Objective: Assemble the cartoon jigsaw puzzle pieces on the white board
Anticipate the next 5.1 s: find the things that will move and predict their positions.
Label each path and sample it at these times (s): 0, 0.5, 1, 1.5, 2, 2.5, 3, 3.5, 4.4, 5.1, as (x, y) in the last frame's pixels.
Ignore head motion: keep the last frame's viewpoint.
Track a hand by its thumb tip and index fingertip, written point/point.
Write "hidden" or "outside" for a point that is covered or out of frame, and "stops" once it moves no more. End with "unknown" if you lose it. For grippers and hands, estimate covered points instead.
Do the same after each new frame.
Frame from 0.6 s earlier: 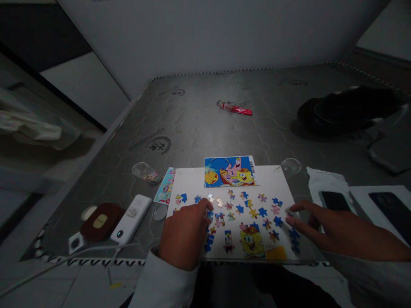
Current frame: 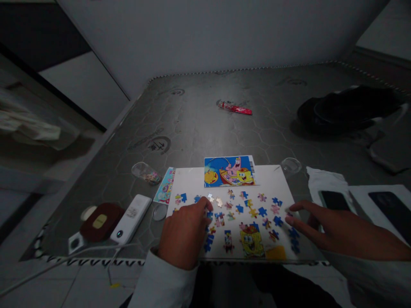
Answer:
left hand: (205, 219)/(209, 211) (204, 219)/(209, 211) (204, 219)/(208, 211) (204, 218)/(208, 213) (204, 215)/(208, 210) (202, 211)/(205, 213) (169, 207)/(172, 206) (167, 202)/(166, 203) (169, 220)/(171, 209) (173, 218)/(175, 210)

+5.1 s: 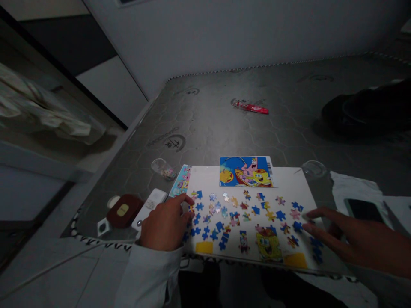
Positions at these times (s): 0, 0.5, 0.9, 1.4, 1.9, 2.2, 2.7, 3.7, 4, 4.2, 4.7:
left hand: (190, 213)/(191, 205) (198, 209)/(197, 204) (196, 209)/(196, 204) (198, 208)/(196, 203) (197, 207)/(196, 205) (197, 207)/(197, 205) (198, 207)/(196, 204) (196, 200)/(195, 196) (194, 198)/(195, 197) (194, 198)/(195, 197) (196, 201)/(200, 199)

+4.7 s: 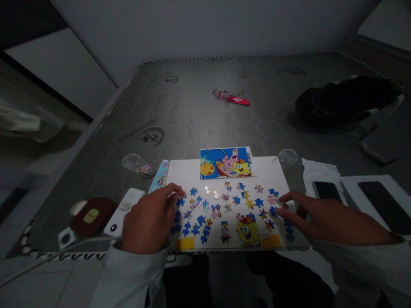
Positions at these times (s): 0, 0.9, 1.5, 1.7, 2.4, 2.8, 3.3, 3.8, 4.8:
blue jigsaw piece: hidden hidden hidden hidden (164, 238) (164, 237) (163, 235) (160, 235) (172, 198)
left hand: (175, 197)/(180, 195) (175, 193)/(178, 191) (176, 194)/(180, 192) (174, 195)/(181, 193) (164, 226)/(163, 218) (159, 232)/(158, 224) (163, 239)/(152, 233) (159, 238)/(155, 230) (175, 196)/(173, 195)

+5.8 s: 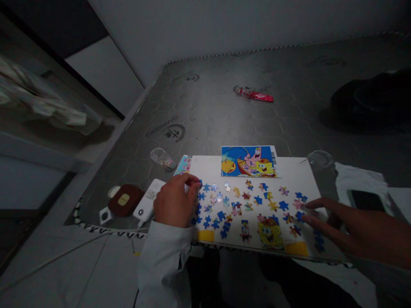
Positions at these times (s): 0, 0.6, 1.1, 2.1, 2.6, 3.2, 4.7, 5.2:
pink jigsaw piece: hidden hidden hidden hidden hidden (301, 205) (301, 205) (318, 216)
left hand: (197, 185)/(197, 183) (206, 185)/(206, 182) (211, 188)/(214, 186) (212, 188)/(218, 186) (215, 191)/(222, 186) (244, 216)/(261, 204) (236, 222)/(252, 219) (241, 224)/(252, 222)
right hand: (304, 215)/(303, 210) (302, 215)/(302, 210) (302, 214)/(303, 210) (304, 215)/(303, 210) (303, 216)/(304, 211) (300, 214)/(300, 207) (324, 214)/(313, 209) (319, 221)/(323, 228)

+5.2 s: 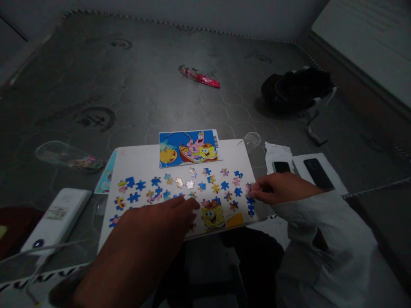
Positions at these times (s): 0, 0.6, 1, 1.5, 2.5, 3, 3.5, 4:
pink jigsaw piece: (249, 188) (235, 194) (230, 195) (230, 192) (230, 196) (229, 199) (230, 200) (229, 206)
left hand: (179, 217)/(194, 211) (179, 215)/(189, 214) (175, 214)/(187, 209) (176, 211)/(185, 205) (168, 204)/(171, 204) (166, 203)/(167, 205) (155, 201)/(160, 201) (146, 220)/(154, 215)
right hand: (250, 192)/(254, 197) (235, 207)/(236, 198) (234, 206)/(232, 199) (235, 203)/(233, 198) unknown

